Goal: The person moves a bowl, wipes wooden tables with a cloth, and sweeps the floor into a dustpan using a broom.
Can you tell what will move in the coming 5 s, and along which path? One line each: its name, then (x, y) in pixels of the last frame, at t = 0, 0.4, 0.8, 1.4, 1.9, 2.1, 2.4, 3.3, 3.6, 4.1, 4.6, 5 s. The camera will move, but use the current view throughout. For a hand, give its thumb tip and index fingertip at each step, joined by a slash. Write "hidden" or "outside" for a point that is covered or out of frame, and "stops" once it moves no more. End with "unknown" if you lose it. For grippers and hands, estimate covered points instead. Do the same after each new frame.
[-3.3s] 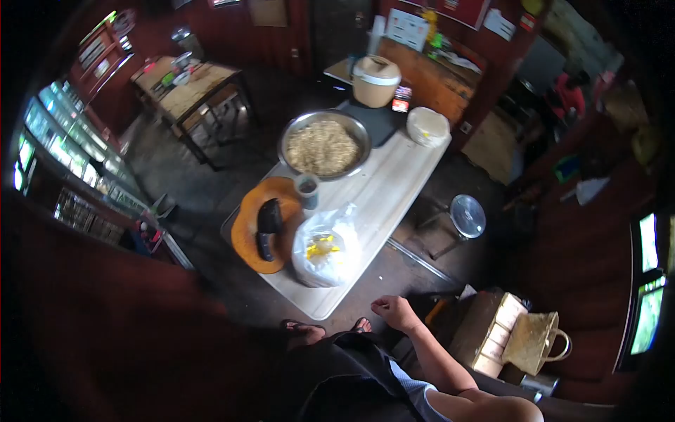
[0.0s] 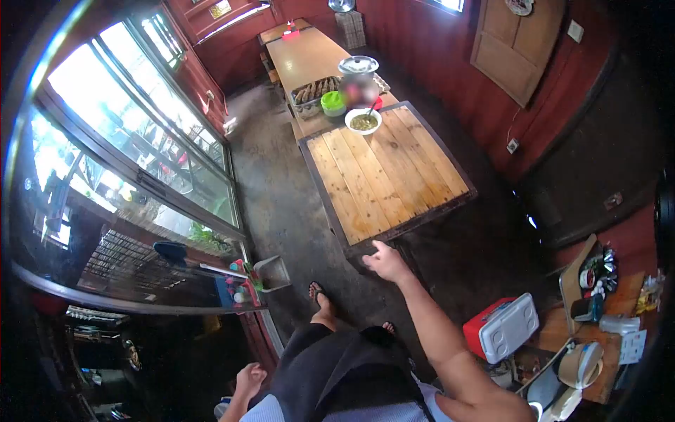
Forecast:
white bowl of soup with spoon: (363, 121) (363, 121) (363, 121) (361, 118) (344, 108) (316, 82) (294, 67) (302, 76) stops
left hand: (264, 363)/(260, 356) (239, 287)/(237, 280) (212, 216)/(213, 211) (216, 166)/(216, 164) (214, 143)/(215, 142) (217, 123)/(219, 122) (226, 107)/(228, 105) (221, 107)/(223, 109) (226, 97)/(229, 97) (264, 82)/(268, 85) (258, 115)/(262, 118) (249, 142)/(255, 147)
right hand: (364, 255)/(374, 240) (327, 179)/(336, 179) (341, 133)/(341, 138) (354, 126)/(365, 126) (335, 113)/(346, 115) (307, 86)/(316, 89) (288, 71)/(295, 72) (296, 81)/(303, 81) (298, 80)/(302, 84) (254, 143)/(252, 148) (196, 209)/(196, 212) (180, 250)/(178, 255)

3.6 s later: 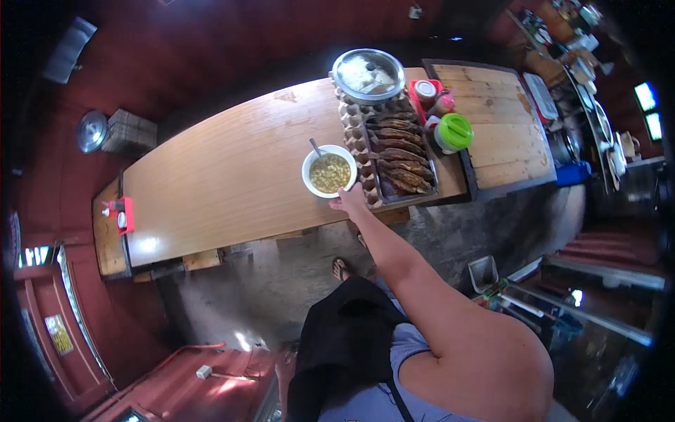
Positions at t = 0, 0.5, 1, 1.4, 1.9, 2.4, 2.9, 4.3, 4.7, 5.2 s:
dark blue cloth: (569, 326) (569, 326) (569, 326) (568, 325) (607, 318) (595, 163) (577, 126) (534, 145) (502, 132) (544, 153)
left hand: (296, 351)/(288, 346) (328, 261)/(326, 255) (465, 256)/(462, 250) (533, 248)/(531, 243) (564, 209)/(562, 205) (590, 164)/(587, 158) (567, 125)/(558, 115) (513, 212)/(506, 198) (509, 220)/(503, 211) (498, 164)/(498, 156)
right hand: (338, 186)/(346, 182) (441, 276)/(443, 280) (531, 324)/(530, 324) (563, 321)/(561, 325) (615, 316)/(617, 318) (590, 164)/(591, 164) (575, 120)/(574, 119) (517, 140)/(524, 127) (489, 144)/(484, 136) (540, 156)/(537, 151)

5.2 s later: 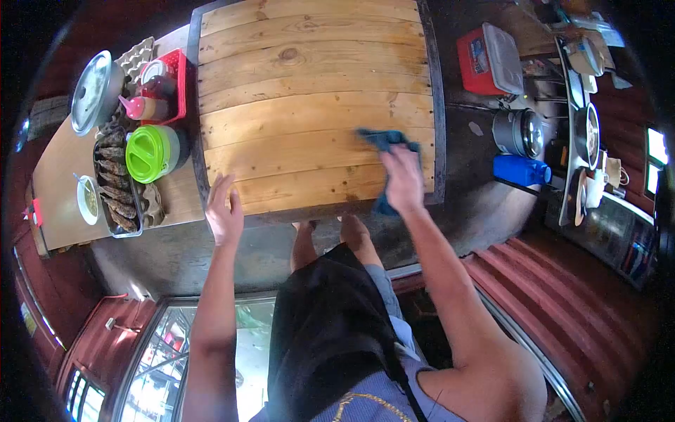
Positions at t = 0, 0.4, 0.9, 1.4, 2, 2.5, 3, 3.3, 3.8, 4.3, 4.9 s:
dark blue cloth: (392, 164) (428, 120) (216, 136) (401, 70) (236, 27) (222, 42) outside (360, 10) (313, 54) (271, 121) (440, 174)
left hand: (232, 191)/(233, 175) (245, 219)/(237, 202) (250, 221)/(226, 198) (241, 138)/(212, 117) (248, 140)/(206, 120) (247, 138)/(206, 121) (249, 137)/(208, 117) (249, 136)/(208, 117) (248, 139)/(209, 119) (229, 162)/(198, 139) (228, 214)/(242, 212)
right hand: (388, 165)/(382, 154) (434, 118)/(434, 100) (214, 146)/(218, 116) (394, 67)/(400, 49) (256, 27)/(250, 13) (227, 53)/(219, 33) (372, 0)/outside (344, 19)/(358, 4) (325, 70)/(320, 58) (266, 150)/(265, 123) (447, 159)/(450, 159)

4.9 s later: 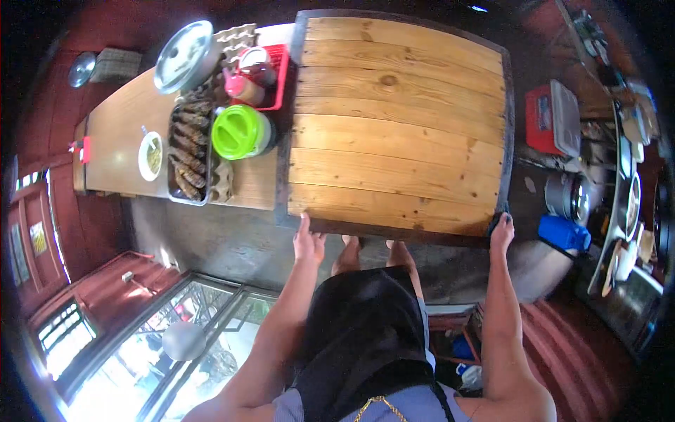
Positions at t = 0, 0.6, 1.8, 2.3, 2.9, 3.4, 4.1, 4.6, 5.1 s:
dark blue cloth: (496, 223) (361, 178) (567, 302) (567, 304) (616, 152) hidden hidden outside (102, 61)
left hand: (299, 212)/(310, 214) (293, 255)/(295, 253) (489, 252)/(483, 237) (502, 245)/(497, 226) (575, 69)/(567, 61) outside unknown
right hand: (505, 210)/(507, 210) (363, 197)/(355, 183) (574, 311)/(573, 307) (573, 301)/(571, 303) (621, 139)/(619, 138) unknown

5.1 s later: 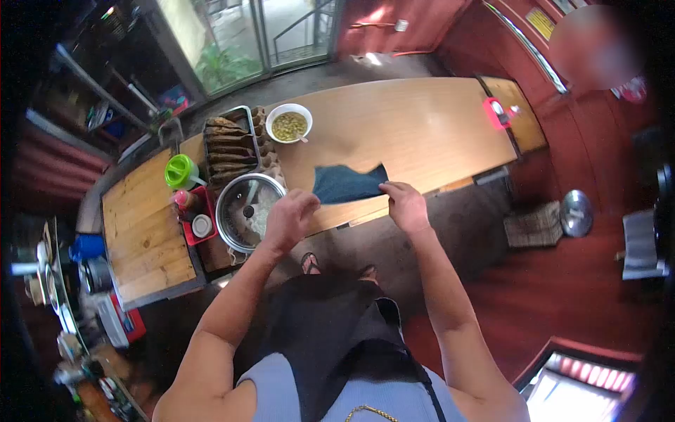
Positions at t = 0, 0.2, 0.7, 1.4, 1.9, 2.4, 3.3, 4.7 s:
dark blue cloth: (349, 183) (335, 169) (318, 178) (444, 154) (324, 162) (379, 125) (429, 115) (364, 149)
left hand: (315, 204)/(314, 201) (322, 218)/(318, 206) (337, 288)/(323, 276) (339, 231)/(327, 220) (339, 201)/(334, 195) (337, 154)/(314, 147) (343, 154)/(319, 147) (336, 259)/(321, 257)
right hand: (390, 195)/(382, 186) (368, 195)/(358, 182) (291, 184)/(291, 165) (435, 142)/(446, 133) (305, 173)/(298, 157) (361, 126)/(365, 111) (415, 114)/(429, 105) (303, 123)/(302, 120)

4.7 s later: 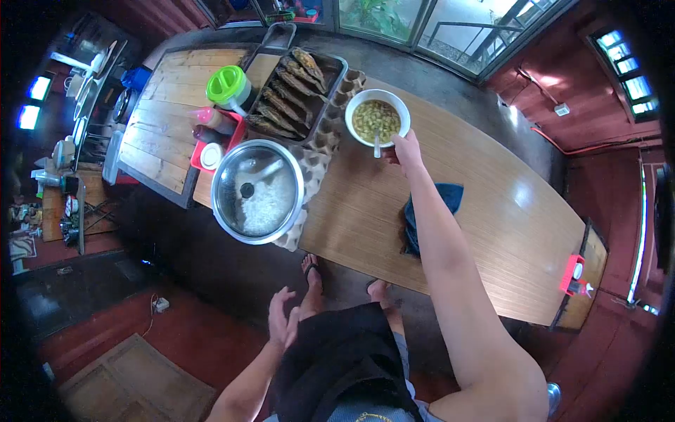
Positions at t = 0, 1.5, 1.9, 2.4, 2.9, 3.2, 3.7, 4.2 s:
white bowl of soup with spoon: (378, 118) (352, 176) (352, 176) (352, 176) (352, 176) (352, 176) (352, 176) hidden
dark blue cloth: (432, 216) (495, 182) (564, 253) (525, 240) (435, 221) (414, 316) (180, 281) (102, 131)
left hand: (299, 306)/(290, 289) (353, 303)/(348, 279) (358, 317)/(350, 297) (331, 332)/(327, 314) (311, 376)/(292, 367) (260, 374)/(246, 364) (174, 326)/(168, 314) (121, 295)/(121, 291)
right hand: (393, 132)/(396, 127) (477, 175)/(487, 157) (560, 237)/(569, 236) (512, 219)/(530, 221) (418, 224)/(417, 203) (411, 287)/(414, 281) (187, 256)/(194, 251) (105, 120)/(111, 116)

